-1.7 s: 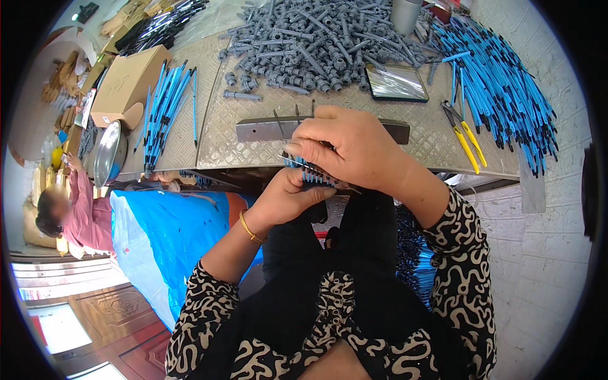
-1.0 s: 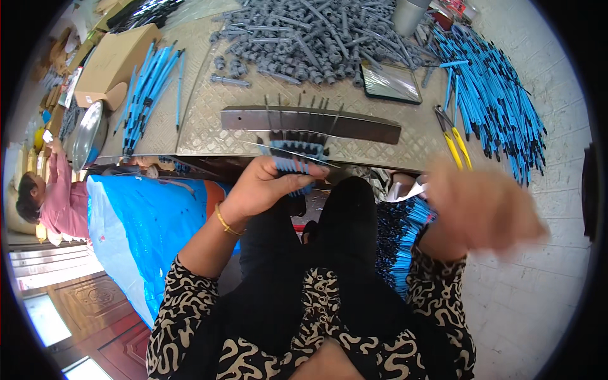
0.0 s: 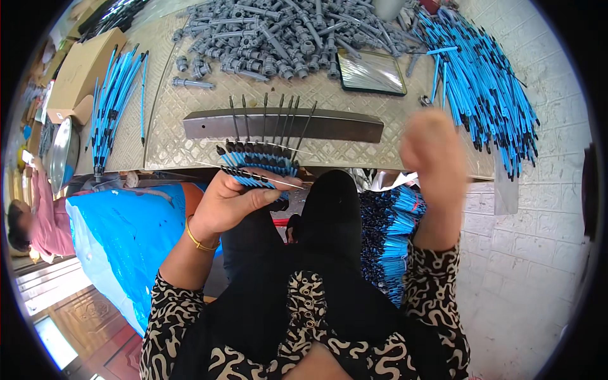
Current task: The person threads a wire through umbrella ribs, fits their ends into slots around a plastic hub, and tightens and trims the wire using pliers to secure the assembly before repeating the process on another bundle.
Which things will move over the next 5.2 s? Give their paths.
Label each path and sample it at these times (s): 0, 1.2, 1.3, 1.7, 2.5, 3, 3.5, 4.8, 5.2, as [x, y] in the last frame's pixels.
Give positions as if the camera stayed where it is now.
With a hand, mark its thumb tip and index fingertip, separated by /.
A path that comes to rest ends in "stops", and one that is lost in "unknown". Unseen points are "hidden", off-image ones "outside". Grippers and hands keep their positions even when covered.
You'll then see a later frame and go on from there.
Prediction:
bundle of blue and black umbrella ribs: [261, 163] [261, 158] [261, 158] [262, 157] [262, 158] [245, 155] [247, 156] [249, 167] [268, 235]
thin metal wire: [263, 178] [255, 179] [254, 179] [254, 178] [257, 180] [243, 173] [235, 169] [236, 164] [242, 266]
thin metal wire: hidden [321, 99] [320, 99] [321, 100] [295, 96] [265, 96] [248, 97] hidden hidden
left hand: [276, 197]/[288, 185] [274, 197]/[288, 187] [275, 197]/[288, 187] [275, 197]/[288, 187] [274, 201]/[289, 189] [252, 203]/[273, 183] [239, 209]/[267, 184] [240, 203]/[260, 192] [255, 286]/[268, 281]
right hand: [419, 153]/[415, 147] [330, 104]/[324, 96] [328, 103]/[322, 96] [332, 102]/[327, 96] [303, 100]/[300, 94] [278, 98]/[275, 92] [265, 96]/[261, 93] [295, 138]/[272, 116] [302, 196]/[277, 185]

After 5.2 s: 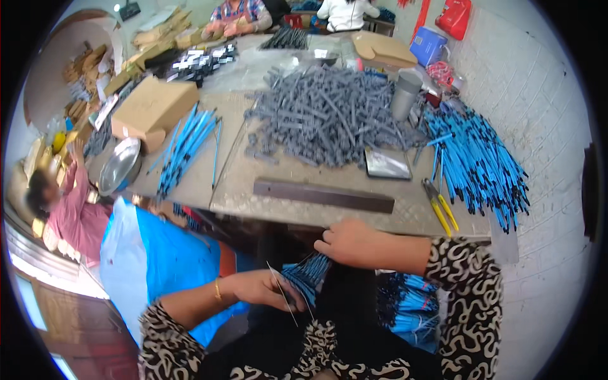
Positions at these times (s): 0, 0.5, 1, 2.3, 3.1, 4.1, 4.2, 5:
bundle of blue and black umbrella ribs: [306, 275] [298, 299] [315, 278] [287, 259] [298, 262] stops
thin metal wire: [283, 294] [290, 297] [307, 263] [283, 223] [290, 230] [289, 226] [292, 225] hidden
left hand: [291, 310]/[301, 310] [297, 316]/[305, 304] [316, 284]/[318, 268] [263, 229]/[266, 227] [249, 138]/[256, 134] [268, 216]/[270, 214] [268, 223]/[270, 215] [269, 241]/[276, 223]
right hand: [334, 252]/[316, 242] [313, 326]/[304, 303] [292, 299]/[296, 274] [278, 260]/[278, 261] [288, 262]/[286, 263] [282, 263]/[281, 262] [280, 263]/[281, 261] [286, 262]/[286, 259]

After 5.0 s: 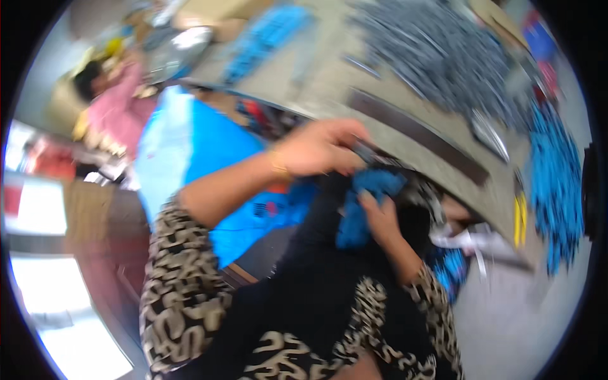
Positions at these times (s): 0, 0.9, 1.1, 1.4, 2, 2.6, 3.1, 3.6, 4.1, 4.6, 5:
bundle of blue and black umbrella ribs: [366, 201] [364, 202] [368, 205] [367, 203] [366, 208] [366, 206] [366, 206] [370, 209] [373, 212] [394, 225] [389, 221]
gray plastic hub: [364, 152] [364, 149] [371, 152] [371, 153] [369, 162] [371, 154] [368, 152] [371, 157] [378, 163] [401, 175] [391, 171]
thin metal wire: hidden [376, 158] [381, 161] [384, 161] [388, 170] [387, 162] [381, 161] [387, 156] [393, 167] [411, 178] [401, 174]
left hand: [357, 167]/[371, 149] [361, 168]/[366, 145] [365, 167]/[374, 147] [366, 168]/[377, 146] [362, 177]/[375, 156] [362, 158]/[375, 143] [368, 170]/[371, 151] [367, 173]/[376, 155] [380, 182]/[385, 167] [395, 192]/[406, 184] [393, 188]/[398, 180]
right hand: [359, 196]/[358, 193] [362, 188]/[357, 188] [363, 189]/[355, 190] [367, 189]/[351, 192] [365, 197]/[353, 193] [367, 191]/[352, 194] [364, 192]/[352, 191] [375, 193]/[360, 182] [374, 203]/[371, 195] [402, 213]/[381, 215] [384, 211]/[373, 207]

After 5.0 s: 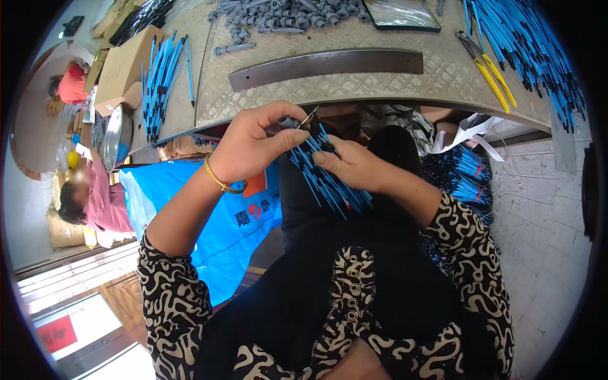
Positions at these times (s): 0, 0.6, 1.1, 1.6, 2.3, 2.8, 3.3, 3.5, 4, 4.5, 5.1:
bundle of blue and black umbrella ribs: [327, 169] [331, 169] [338, 170] [340, 166] [340, 174] [323, 183] [314, 192] [302, 159] [337, 186] [336, 175] [348, 182]
gray plastic hub: [288, 123] [289, 129] [304, 128] [299, 116] [301, 130] [275, 146] [257, 163] [274, 137] [324, 158] [330, 147] [348, 159]
thin metal wire: [308, 118] [306, 121] [322, 123] [318, 114] [315, 123] hidden hidden hidden [336, 151] [341, 140] hidden
left hand: [301, 138]/[304, 126] [302, 144]/[303, 107] [327, 133]/[319, 124] [309, 115]/[316, 111] [328, 129]/[319, 125] [292, 143]/[285, 143] [274, 153]/[266, 155] [289, 130]/[278, 128] [345, 157]/[331, 149] [346, 144]/[332, 139] [366, 168]/[358, 159]
right hand: [313, 163]/[314, 163] [325, 155]/[327, 157] [333, 158]/[335, 149] [337, 142]/[338, 135] [338, 159]/[336, 149] [348, 154]/[342, 142] [344, 175]/[336, 171] [360, 127]/[354, 108] [341, 153]/[343, 142] [345, 145]/[355, 146] [367, 162]/[362, 152]

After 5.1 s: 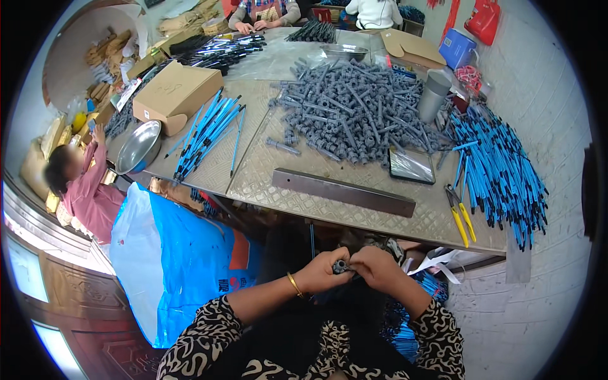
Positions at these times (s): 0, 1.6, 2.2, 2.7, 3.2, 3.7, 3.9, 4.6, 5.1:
gray plastic hub: [340, 266] [343, 255] [341, 262] [332, 279] [337, 276] [330, 272] [319, 256] [328, 260] [332, 271]
yellow-handled pliers: [460, 213] [389, 255] [384, 257] [372, 299] [373, 301] [366, 303] [362, 273] [367, 280] [367, 302]
thin metal wire: hidden [354, 256] [351, 264] hidden hidden hidden hidden [334, 266] [338, 277]
left hand: [352, 275]/[347, 268] [353, 262]/[347, 254] [351, 272]/[347, 262] [344, 299]/[342, 280] [347, 298]/[351, 279] [340, 297]/[348, 273] [334, 283]/[338, 259] [341, 284]/[344, 263] [339, 300]/[348, 277]
right hand: [354, 271]/[353, 263] [409, 261]/[406, 250] [406, 257]/[402, 250] [380, 309]/[370, 321] [369, 325]/[358, 302] [380, 317]/[353, 317] [375, 306]/[367, 282] [379, 315]/[369, 303] [374, 321]/[355, 324]

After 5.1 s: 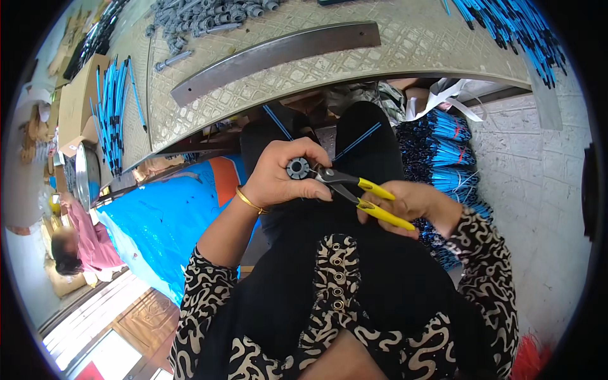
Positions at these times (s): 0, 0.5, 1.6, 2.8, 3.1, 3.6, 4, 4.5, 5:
bundle of blue and black umbrella ribs: [306, 180] [310, 184] [316, 189] [284, 180] [286, 181] [297, 182] [297, 176] [294, 183] [313, 188]
gray plastic hub: [298, 168] [302, 171] [297, 169] [249, 163] [248, 161] [269, 161] [271, 149] [275, 153] [307, 166]
yellow-handled pliers: [363, 195] [365, 198] [363, 176] [309, 151] [326, 157] [336, 163] [343, 160] [333, 173] [363, 194]
thin metal wire: [313, 171] [316, 175] hidden hidden [269, 151] hidden hidden hidden hidden
left hand: [325, 203]/[325, 165] [326, 210]/[328, 162] [333, 191]/[330, 167] [287, 174]/[274, 129] [289, 172]/[278, 158] [301, 178]/[296, 161] [306, 171]/[296, 152] [302, 169]/[297, 155] [327, 189]/[330, 162]
right hand: [386, 214]/[365, 220] [387, 203]/[372, 213] [379, 192]/[381, 192] [304, 167]/[303, 152] [339, 183]/[326, 161] [360, 192]/[346, 171] [364, 188]/[366, 176] [330, 188]/[329, 184] [386, 196]/[358, 214]

